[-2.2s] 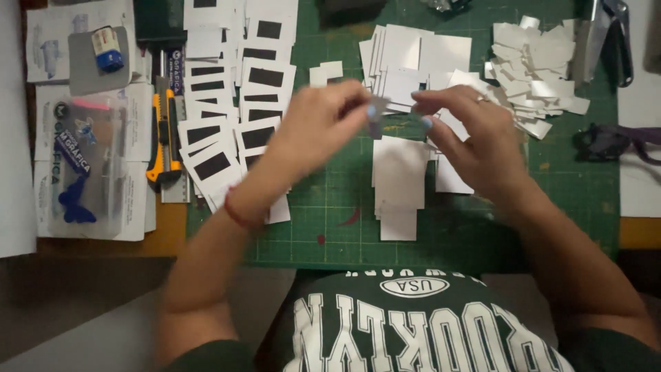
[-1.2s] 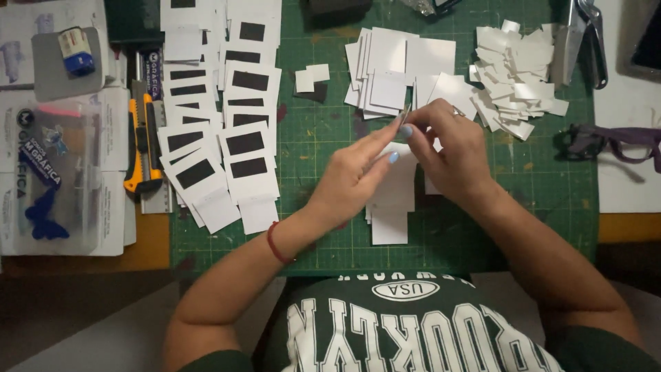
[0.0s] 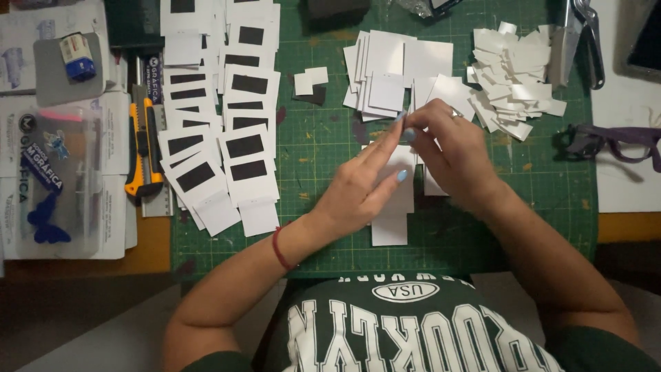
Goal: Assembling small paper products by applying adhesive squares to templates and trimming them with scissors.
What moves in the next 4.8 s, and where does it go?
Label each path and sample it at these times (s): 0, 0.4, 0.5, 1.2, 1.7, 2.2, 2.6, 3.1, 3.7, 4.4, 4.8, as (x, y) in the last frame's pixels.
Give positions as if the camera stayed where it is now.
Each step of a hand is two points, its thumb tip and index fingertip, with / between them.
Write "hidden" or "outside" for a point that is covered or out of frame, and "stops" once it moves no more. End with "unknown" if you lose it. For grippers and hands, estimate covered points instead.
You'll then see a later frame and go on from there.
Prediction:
small black adhesive square: (404, 123) (408, 124) (407, 124) (407, 123) (397, 140) (391, 128) (409, 166) (404, 175) (391, 182) stops
white backing paper square: (405, 123) (409, 124) (409, 124) (409, 123) (402, 135) (559, 69) hidden hidden hidden hidden hidden
left hand: (401, 174)/(403, 123) (405, 178)/(409, 125) (404, 179)/(408, 125) (405, 176)/(405, 124) (397, 157)/(401, 139) (375, 135)/(380, 139) (392, 159)/(394, 160) (375, 202)/(382, 199) (381, 218)/(381, 208) (379, 214)/(378, 208) (375, 219)/(377, 210)
right hand: (410, 128)/(404, 129) (409, 132)/(408, 131) (412, 130)/(410, 130) (412, 131)/(410, 125) (402, 152)/(396, 146) (577, 61)/(574, 60) (459, 122)/(445, 130) (418, 169)/(414, 168) (400, 172)/(398, 170) (395, 171)/(400, 170) (391, 170)/(409, 168)

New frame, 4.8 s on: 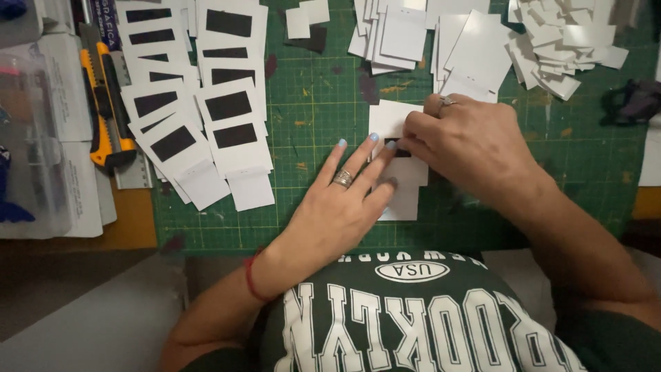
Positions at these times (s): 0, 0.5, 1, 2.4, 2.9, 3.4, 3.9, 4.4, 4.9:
small black adhesive square: (398, 148) (400, 147) (412, 143) (304, 119) (307, 132) (297, 139) (287, 147) stops
white card with stapled pad: (401, 159) (401, 159) (408, 160) (305, 146) (313, 158) (308, 161) (302, 168) stops
red-handled scissors: hidden hidden hidden hidden hidden hidden (307, 143) (276, 167) (271, 172)
left hand: (384, 196)/(386, 185) (389, 197)/(388, 184) (387, 194)/(369, 137) (301, 168)/(286, 112) (317, 194)/(304, 140) (305, 192)/(287, 152) (289, 197)/(286, 167) (293, 188)/(282, 181) (288, 181)/(277, 178)
right hand: (404, 135)/(426, 132) (427, 127)/(430, 123) (446, 132)/(441, 137) unknown

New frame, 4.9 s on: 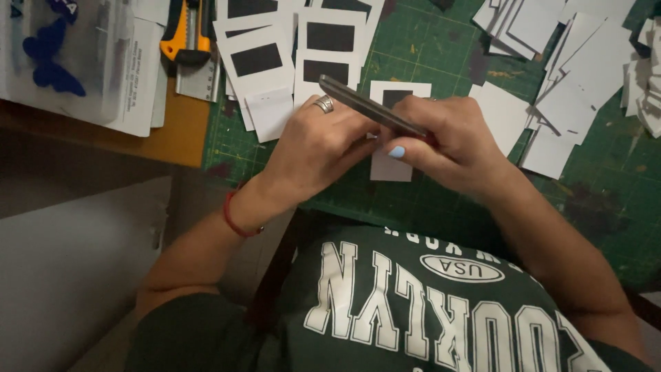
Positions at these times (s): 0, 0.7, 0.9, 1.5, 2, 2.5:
red-handled scissors: (387, 118) (392, 118) (395, 117) (401, 123) (389, 127) (387, 116)
left hand: (383, 135)/(377, 128) (389, 137)/(380, 127) (387, 140)/(379, 137) (387, 136)/(385, 131) (378, 140)/(371, 138) (380, 142)/(372, 142)

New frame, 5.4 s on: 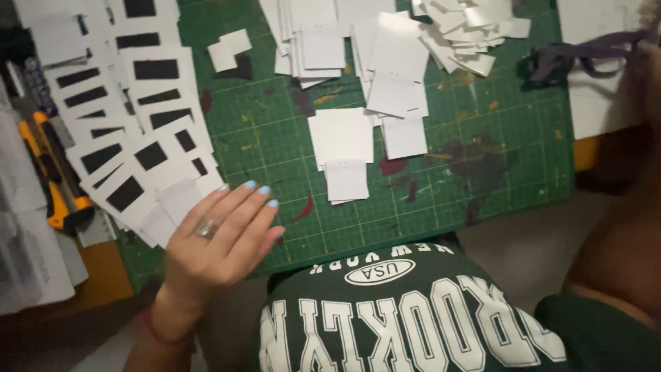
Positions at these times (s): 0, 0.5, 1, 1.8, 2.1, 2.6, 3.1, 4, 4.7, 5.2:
black adhesive rectangle: (237, 69) (237, 69) (237, 69) (231, 64) (283, 81) (290, 91) (293, 104) (301, 96) stops
white backing paper rectangle: hidden hidden hidden (226, 66) (278, 84) (285, 95) (288, 109) (296, 100) stops
left hand: (286, 225)/(273, 209) (335, 213)/(334, 172) (340, 208)/(335, 181) (330, 218)/(323, 200) (249, 183)/(195, 109) (261, 109)/(270, 75) (291, 124)/(291, 90) (331, 169)/(303, 76) (334, 180)/(293, 76) (335, 183)/(292, 78)

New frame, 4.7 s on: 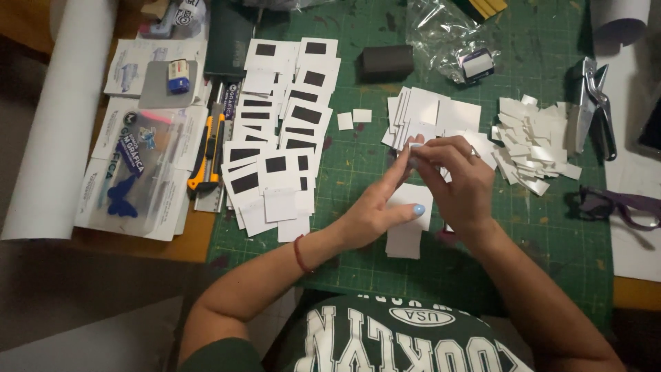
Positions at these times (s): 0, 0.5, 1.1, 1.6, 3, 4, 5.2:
left hand: (423, 210)/(414, 140) (425, 211)/(412, 141) (424, 219)/(414, 145) (427, 225)/(415, 146) (418, 212)/(417, 139) (423, 222)/(426, 149) (412, 172)/(410, 163)
right hand: (414, 157)/(415, 147) (417, 158)/(417, 147) (419, 158)/(420, 149) (419, 158)/(416, 151) (421, 156)/(422, 146) (427, 155)/(431, 150) (413, 173)/(410, 164)

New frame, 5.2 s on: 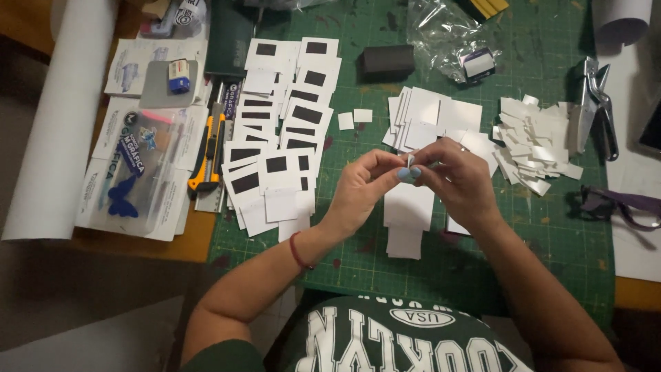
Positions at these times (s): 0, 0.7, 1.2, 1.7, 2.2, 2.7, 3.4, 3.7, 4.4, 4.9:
black adhesive rectangle: (409, 162) (408, 163) (406, 164) (406, 164) (408, 164) (407, 161) (412, 161) (413, 184) (416, 196) (411, 201)
left hand: (412, 171)/(411, 162) (408, 171)/(411, 162) (409, 171)/(412, 162) (410, 170)/(412, 164) (408, 174)/(409, 168) (403, 169)/(402, 166) (392, 163)/(395, 172) (393, 190)/(400, 198) (399, 250)/(401, 220) (399, 250)/(398, 220)
right hand: (414, 171)/(411, 162) (418, 171)/(414, 160) (413, 172)/(411, 161) (414, 171)/(412, 161) (419, 170)/(415, 163) (430, 160)/(432, 153) (481, 160)/(501, 126) (424, 197)/(438, 186) (429, 188)/(429, 189) (424, 194)/(422, 193)

